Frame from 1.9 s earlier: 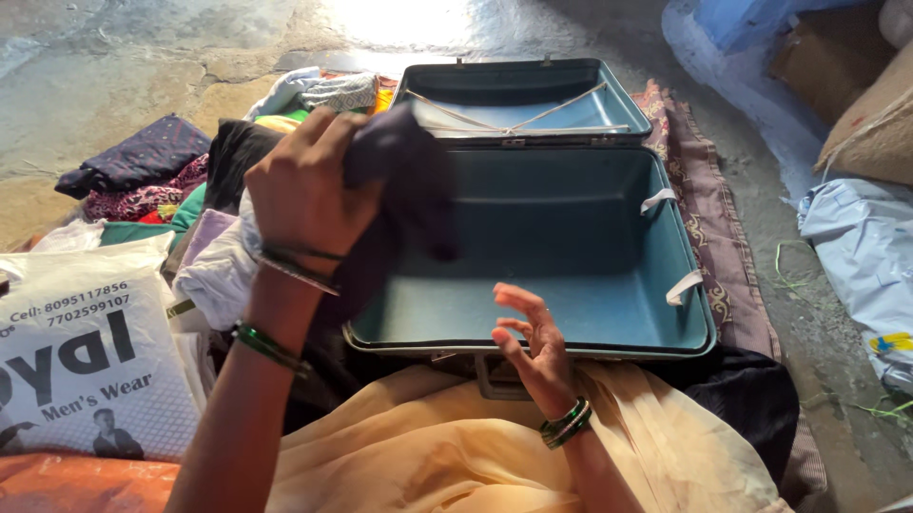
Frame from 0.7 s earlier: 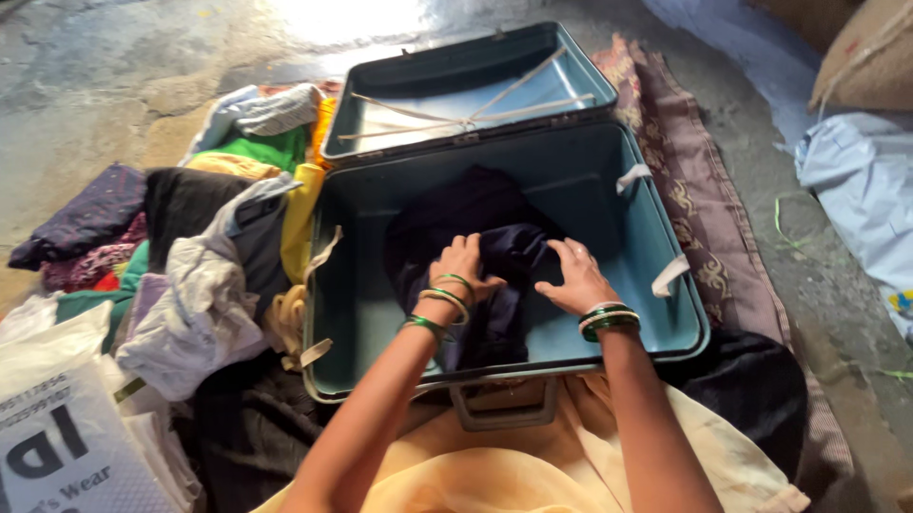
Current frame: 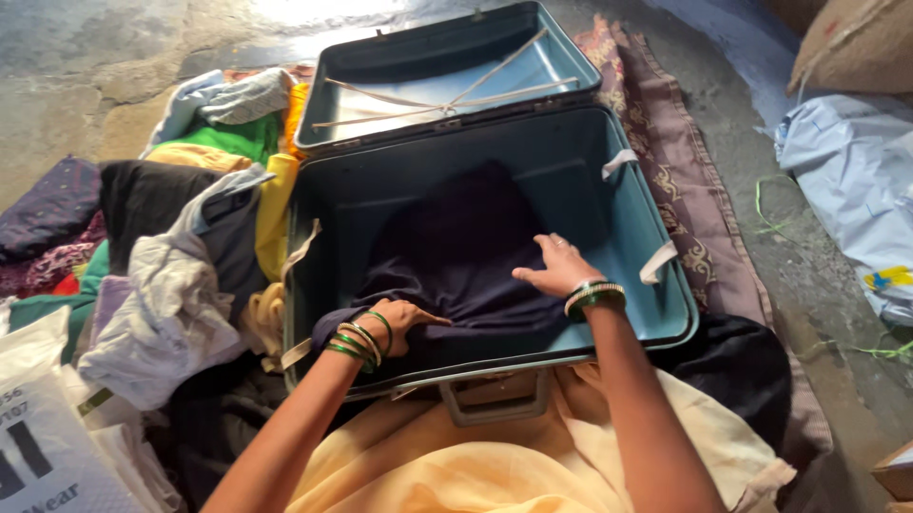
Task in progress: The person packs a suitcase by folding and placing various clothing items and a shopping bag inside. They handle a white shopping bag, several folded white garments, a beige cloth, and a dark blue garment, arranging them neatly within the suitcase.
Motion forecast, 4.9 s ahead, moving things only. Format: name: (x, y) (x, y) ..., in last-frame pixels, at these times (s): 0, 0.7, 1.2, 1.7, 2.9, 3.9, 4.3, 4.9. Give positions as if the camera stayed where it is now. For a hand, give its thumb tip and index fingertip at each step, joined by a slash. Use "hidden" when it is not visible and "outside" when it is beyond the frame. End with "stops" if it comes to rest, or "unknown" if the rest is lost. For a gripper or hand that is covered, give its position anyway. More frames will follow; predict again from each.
dark navy garment: (454, 264) (464, 274) (446, 258) (489, 265) (465, 269) (491, 262) (488, 255) (501, 261)
left hand: (397, 341)/(449, 314) (385, 319)/(377, 284) (338, 241)/(356, 211) (425, 262)/(447, 238) (363, 304)/(353, 299) (377, 278)/(375, 256) (411, 273)/(417, 245) (379, 282)/(337, 254)
right hand: (515, 270)/(540, 230) (545, 252)/(515, 230) (583, 208)/(576, 206) (576, 265)/(591, 224) (559, 258)/(560, 228) (608, 239)/(597, 203) (587, 253)/(590, 215) (613, 242)/(613, 197)

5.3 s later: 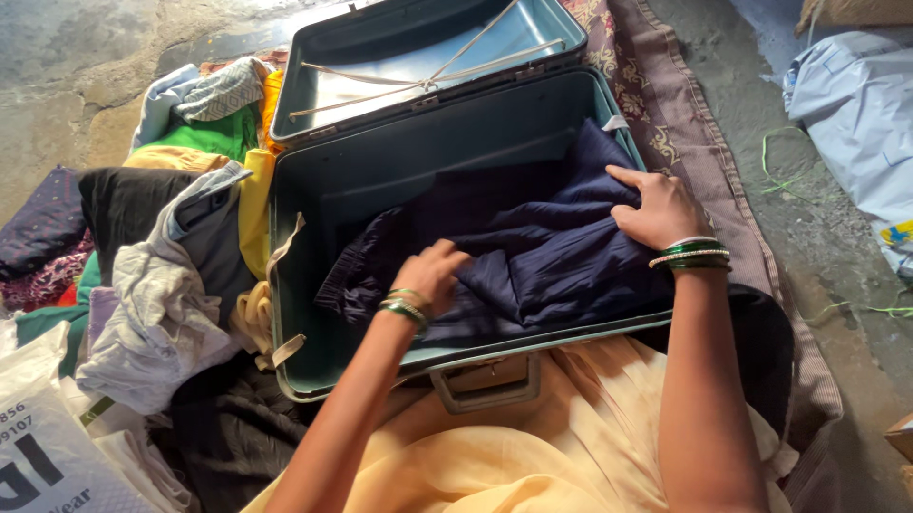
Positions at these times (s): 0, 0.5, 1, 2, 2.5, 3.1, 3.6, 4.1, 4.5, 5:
dark navy garment: (499, 245) (511, 252) (504, 254) (496, 261) (495, 253) (497, 254) (490, 258) (480, 255) (422, 253) (421, 259)
left hand: (439, 280)/(457, 257) (368, 246)/(346, 223) (358, 243)/(338, 229) (429, 284)/(441, 272) (435, 198)/(433, 195) (444, 186)/(439, 167) (568, 177)/(563, 146) (558, 131)/(556, 123) (406, 170)/(403, 164) (369, 245)/(355, 220)
right hand: (623, 212)/(612, 163) (640, 199)/(618, 168) (613, 205)/(611, 172) (616, 210)/(608, 175) (612, 207)/(615, 176) (612, 210)/(612, 172) (606, 224)/(603, 169) (595, 260)/(614, 144) (426, 279)/(422, 210) (354, 328)/(353, 313)

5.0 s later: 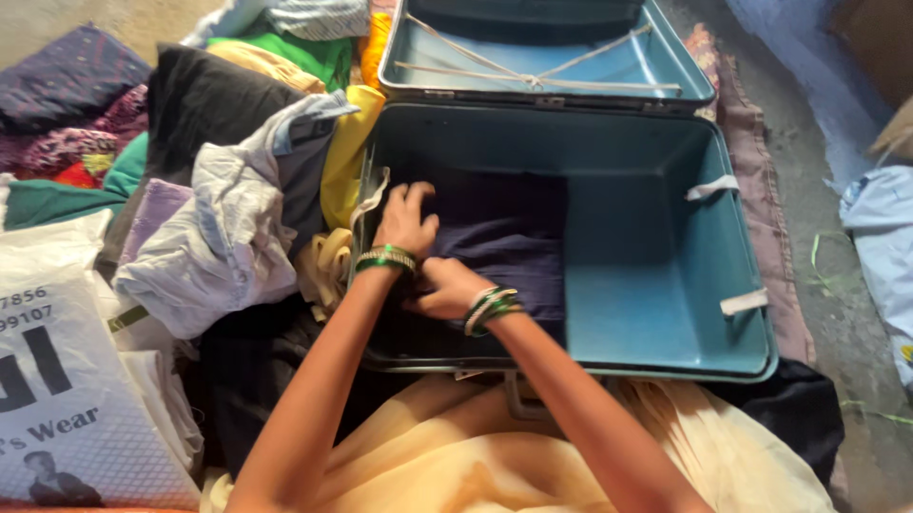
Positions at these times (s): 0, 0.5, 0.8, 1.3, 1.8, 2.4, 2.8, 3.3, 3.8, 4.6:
dark navy garment: (488, 245) (475, 254) (487, 242) (483, 233) (493, 253) (484, 248) (475, 234) (472, 226) (479, 222) (479, 222)
crumpled white-grey garment: (221, 231) (221, 231) (221, 231) (221, 231) (221, 231) (221, 231) (221, 231) (221, 231) (221, 231) (237, 202)
left hand: (429, 216)/(422, 185) (426, 253)/(432, 215) (516, 314)/(541, 269) (489, 319)/(495, 321) (475, 329)/(463, 239) (458, 279)/(451, 236) (430, 278)/(445, 224) (435, 277)/(434, 271) (372, 175)/(376, 158) (224, 251)/(188, 217)
right hand: (412, 300)/(408, 284) (530, 212)/(567, 209) (558, 189)/(561, 213) (600, 203)/(607, 216) (564, 286)/(588, 274) (512, 237)/(533, 187) (476, 271)/(491, 181) (473, 274)/(485, 198) (434, 317)/(416, 237) (425, 299)/(413, 241)

